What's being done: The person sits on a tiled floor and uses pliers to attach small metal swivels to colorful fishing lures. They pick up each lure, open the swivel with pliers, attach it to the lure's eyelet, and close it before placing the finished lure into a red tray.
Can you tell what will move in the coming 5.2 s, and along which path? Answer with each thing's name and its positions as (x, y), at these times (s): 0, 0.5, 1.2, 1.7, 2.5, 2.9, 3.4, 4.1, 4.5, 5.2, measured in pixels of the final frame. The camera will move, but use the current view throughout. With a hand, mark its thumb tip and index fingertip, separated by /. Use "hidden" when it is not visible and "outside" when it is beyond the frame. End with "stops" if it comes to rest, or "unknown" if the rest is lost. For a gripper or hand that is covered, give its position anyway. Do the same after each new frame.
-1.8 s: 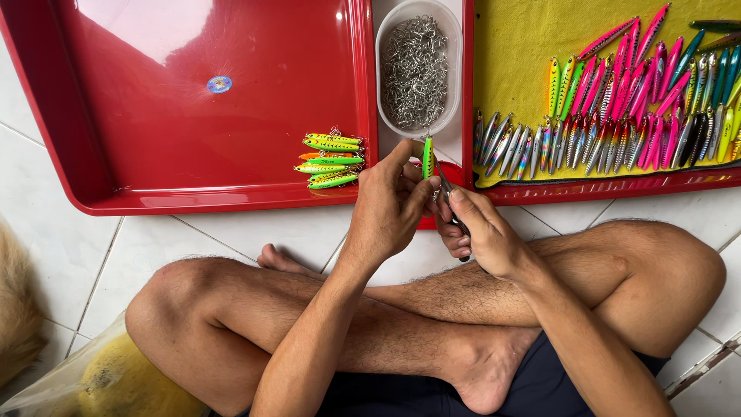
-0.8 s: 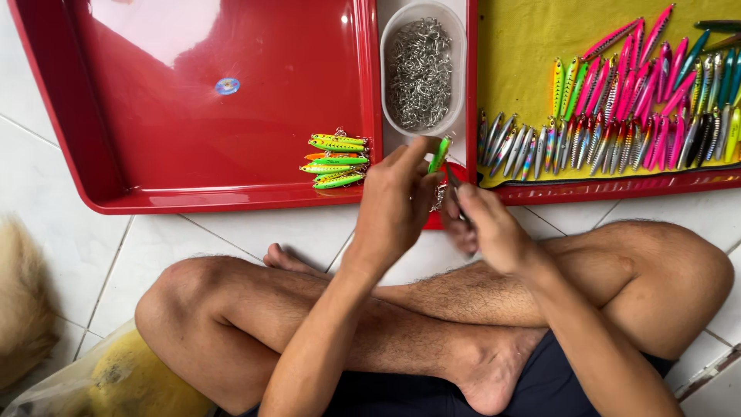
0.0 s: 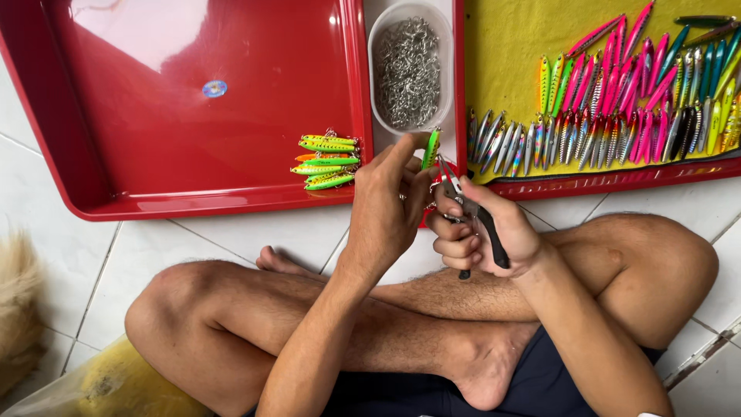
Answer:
black-handled pliers: (463, 203) (454, 192) (448, 178) (445, 178) (458, 187) (474, 189) (558, 49) (495, 144) (459, 244) (412, 235)
green and yellow spotted lure: (431, 149) (434, 152) (431, 152) (430, 148) (323, 114) (325, 122) (332, 127) (326, 123) stops
green and yellow lure with orange belly: (544, 86) (544, 86) (544, 86) (544, 86) (544, 86) (544, 86) (542, 65) (448, 150) (328, 188) (327, 180)
left hand: (427, 170)/(432, 144) (427, 168)/(436, 144) (430, 170)/(435, 146) (432, 171)/(438, 147) (303, 131)/(307, 121) (306, 124)/(314, 121) (312, 125)/(333, 125) (421, 142)/(436, 111) (311, 145)/(343, 144) (310, 138)/(336, 138)
right hand: (466, 177)/(454, 215) (462, 183)/(444, 217) (450, 182)/(446, 196) (453, 178)/(438, 203) (447, 197)/(440, 201) (460, 194)/(452, 195) (537, 76)/(558, 64) (449, 147)/(471, 127) (453, 272)/(452, 226) (403, 252)/(408, 222)

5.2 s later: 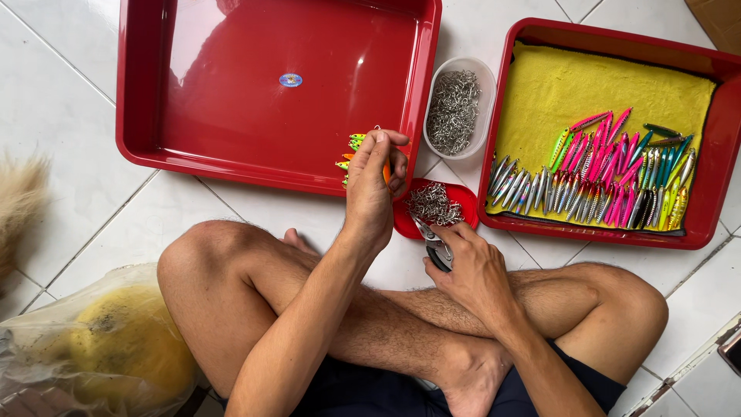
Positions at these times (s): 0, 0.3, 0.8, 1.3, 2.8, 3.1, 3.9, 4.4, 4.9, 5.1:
black-handled pliers: (434, 242) (434, 240) (477, 248) (485, 239) (528, 248) (485, 241) (484, 245) (472, 236) stops
green and yellow lure with orange belly: (386, 173) (391, 174) (422, 179) (429, 185) (450, 208) (439, 192) (443, 195) stops
small metal swivel hook: hidden hidden hidden hidden (491, 223) (476, 205) stops
left hand: (383, 135)/(404, 141) (392, 138)/(411, 144) (443, 183)/(442, 186) (464, 209)/(469, 190) (486, 224)/(483, 219) (479, 201)/(479, 197) (482, 203)/(483, 199) stops
right hand: (425, 255)/(431, 231) (429, 254)/(433, 225) (460, 270)/(455, 228) (486, 271)/(473, 225) (497, 215)/(504, 227) (496, 250)/(460, 247) (497, 234)/(460, 253) (486, 233)/(449, 239) stops

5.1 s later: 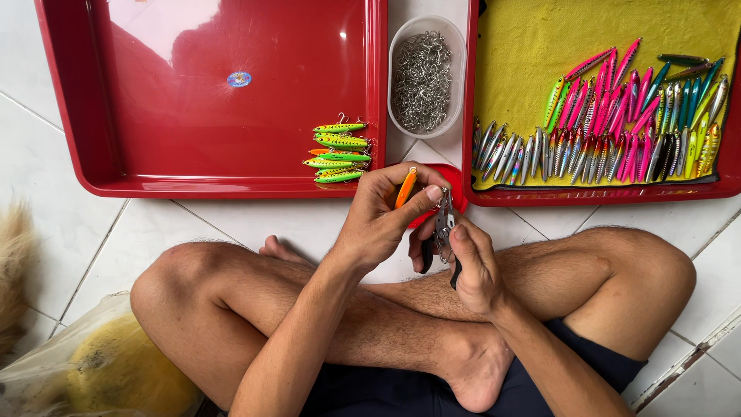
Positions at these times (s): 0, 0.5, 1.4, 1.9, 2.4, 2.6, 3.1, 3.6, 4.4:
black-handled pliers: (446, 228) (447, 229) (450, 227) (471, 205) (475, 202) (478, 200) (451, 185) stops
green and yellow lure with orange belly: (406, 188) (407, 190) (408, 189) (411, 162) (429, 172) (421, 163) (428, 165) (424, 169) (423, 172)
small metal swivel hook: (446, 189) (447, 191) (448, 191) (472, 156) (474, 153) (478, 152) (445, 150) (446, 152) (440, 162)
left hand: (441, 193)/(447, 191) (443, 192)/(450, 193) (438, 191)/(449, 188) (408, 164)/(437, 153) (412, 161)/(441, 157) (425, 174)/(432, 145) (436, 163)/(444, 149) (441, 162)/(445, 152) (429, 168)/(437, 160)
right hand: (461, 226)/(424, 236) (460, 226)/(423, 236) (461, 226)/(425, 243) (483, 195)/(450, 212) (488, 189)/(456, 204) (490, 188)/(457, 203) (458, 184)/(428, 202) (458, 184)/(432, 204) (454, 188)/(444, 201)

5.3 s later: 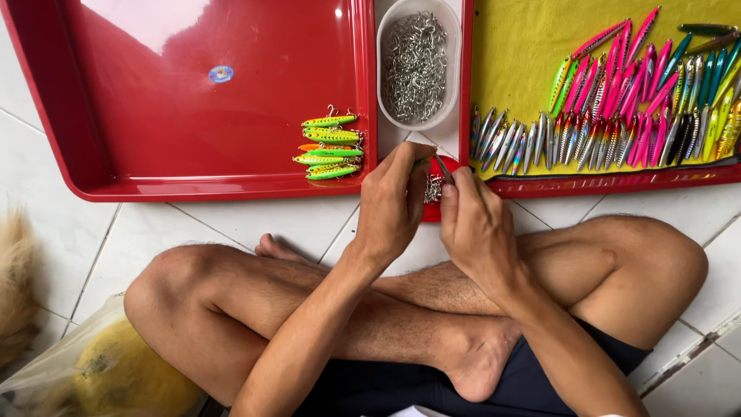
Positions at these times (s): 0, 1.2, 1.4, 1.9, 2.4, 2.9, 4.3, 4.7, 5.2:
black-handled pliers: (446, 173) (445, 190) (455, 220) (414, 227) (446, 241) (459, 240) (503, 218) (511, 224) (448, 235)
green and yellow lure with orange belly: (419, 164) (396, 152) (360, 150) (360, 155) (381, 186) (389, 191) (394, 186) (402, 197) (382, 189)
left hand: (422, 164)/(432, 156) (398, 154)/(400, 126) (364, 146)/(372, 125) (367, 150)/(364, 122) (393, 194)/(395, 142) (411, 203)/(423, 153) (437, 219)/(439, 135) (447, 220)/(444, 141) (429, 210)/(409, 123)
right hand: (453, 185)/(448, 188) (451, 186)/(435, 190) (444, 222)/(448, 212) (406, 233)/(419, 221) (437, 233)/(426, 238) (463, 232)/(433, 228) (455, 214)/(486, 205) (464, 223)/(492, 215) (452, 247)/(430, 229)

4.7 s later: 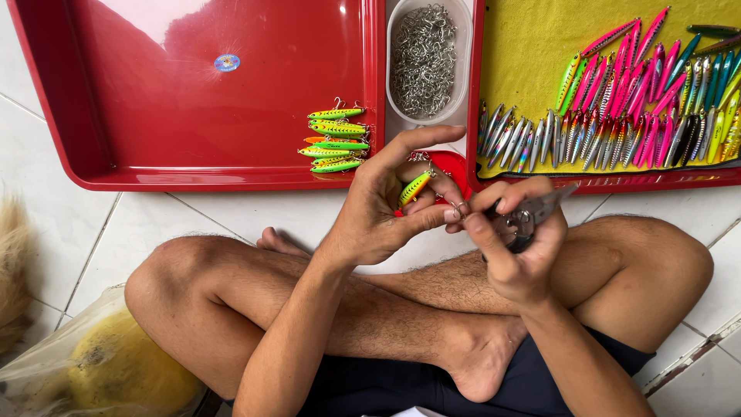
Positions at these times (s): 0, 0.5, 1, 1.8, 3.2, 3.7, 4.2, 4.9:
black-handled pliers: (523, 218) (458, 228) (457, 242) (456, 234) (456, 215) (456, 214) (458, 215) (465, 198)
green and yellow lure with orange belly: (415, 188) (393, 179) (398, 181) (394, 184) (386, 178) (385, 177) (386, 176) (418, 157)
small metal swivel hook: (460, 208) (445, 199) (448, 197) (454, 195) (450, 174) (450, 173) (451, 171) (464, 148)
left hand: (461, 212)/(458, 131) (443, 201)/(422, 113) (448, 204)/(430, 123) (451, 200)/(439, 131) (446, 176)/(412, 130) (446, 176)/(412, 131) (448, 176)/(415, 125) (420, 171)/(431, 155)
right hand: (476, 216)/(504, 208) (463, 241)/(439, 223) (470, 240)/(442, 260) (467, 233)/(438, 245) (464, 215)/(440, 209) (464, 216)/(440, 228) (468, 211)/(444, 230) (473, 180)/(448, 199)

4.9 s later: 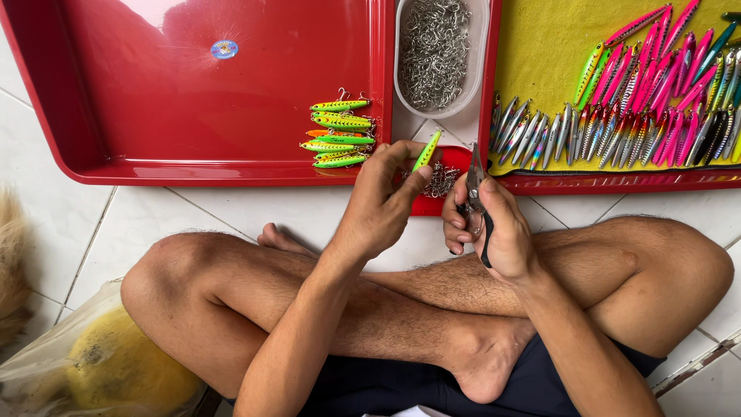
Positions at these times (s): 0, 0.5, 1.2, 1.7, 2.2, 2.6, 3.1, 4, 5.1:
black-handled pliers: (475, 197) (461, 193) (458, 192) (457, 195) (459, 190) (458, 183) (471, 209) (474, 209) (456, 184)
green and yellow lure with orange belly: (426, 153) (423, 156) (434, 152) (432, 156) (435, 155) (437, 155) (445, 151) (452, 153) (341, 124)
small metal swivel hook: (441, 129) (408, 128) (432, 124) (429, 131) (433, 128) (445, 131) (441, 125) (459, 128) hidden
small metal swivel hook: (475, 144) (450, 158) hidden hidden hidden hidden hidden hidden hidden
left hand: (428, 167)/(440, 151) (443, 176)/(444, 154) (445, 177)/(440, 161) (442, 177)/(438, 166) (443, 177)/(443, 159) (444, 176)/(446, 152) (448, 174)/(452, 141) (458, 181)/(462, 140) (325, 136)/(333, 122)
right hand: (484, 178)/(456, 197) (466, 191)/(444, 211) (463, 190)/(439, 211) (460, 193)/(442, 216) (466, 193)/(454, 210) (462, 191)/(456, 202) (478, 190)/(455, 208) (481, 192)/(450, 216) (458, 193)/(442, 199)

